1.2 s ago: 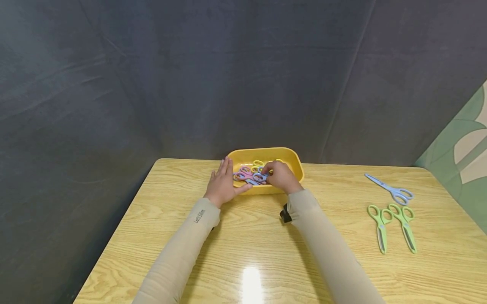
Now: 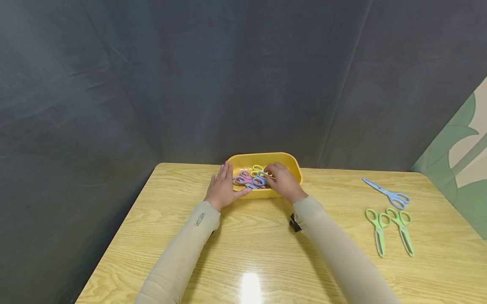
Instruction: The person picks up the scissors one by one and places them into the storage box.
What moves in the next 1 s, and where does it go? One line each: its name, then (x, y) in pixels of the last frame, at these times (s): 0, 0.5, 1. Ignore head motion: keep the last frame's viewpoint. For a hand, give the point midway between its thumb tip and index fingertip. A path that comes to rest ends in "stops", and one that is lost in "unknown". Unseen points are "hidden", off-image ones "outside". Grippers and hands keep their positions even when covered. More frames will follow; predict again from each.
right hand: (270, 175) (274, 175) (296, 171)

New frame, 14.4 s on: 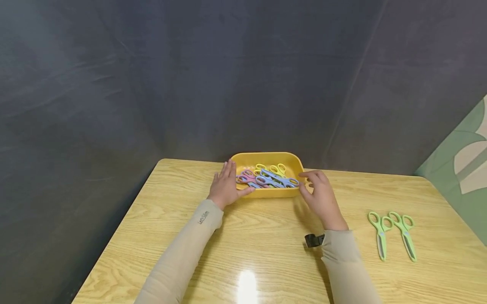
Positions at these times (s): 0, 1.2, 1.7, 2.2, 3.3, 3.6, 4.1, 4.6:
green scissors: (380, 233) hidden hidden hidden (373, 227) (371, 225) (370, 218) (367, 208)
right hand: (307, 180) (367, 203) (371, 213) (372, 213) (371, 206) (374, 201) (378, 195) (378, 186)

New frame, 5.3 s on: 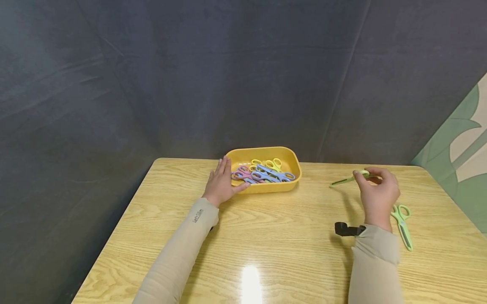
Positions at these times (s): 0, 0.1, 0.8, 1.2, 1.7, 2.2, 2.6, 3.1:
green scissors: (352, 178) (351, 176) (342, 165) (332, 160) (319, 158) (299, 161) (286, 165) hidden
right hand: (366, 171) (365, 170) (355, 163) (344, 163) (329, 165) (308, 173) (296, 175) unknown

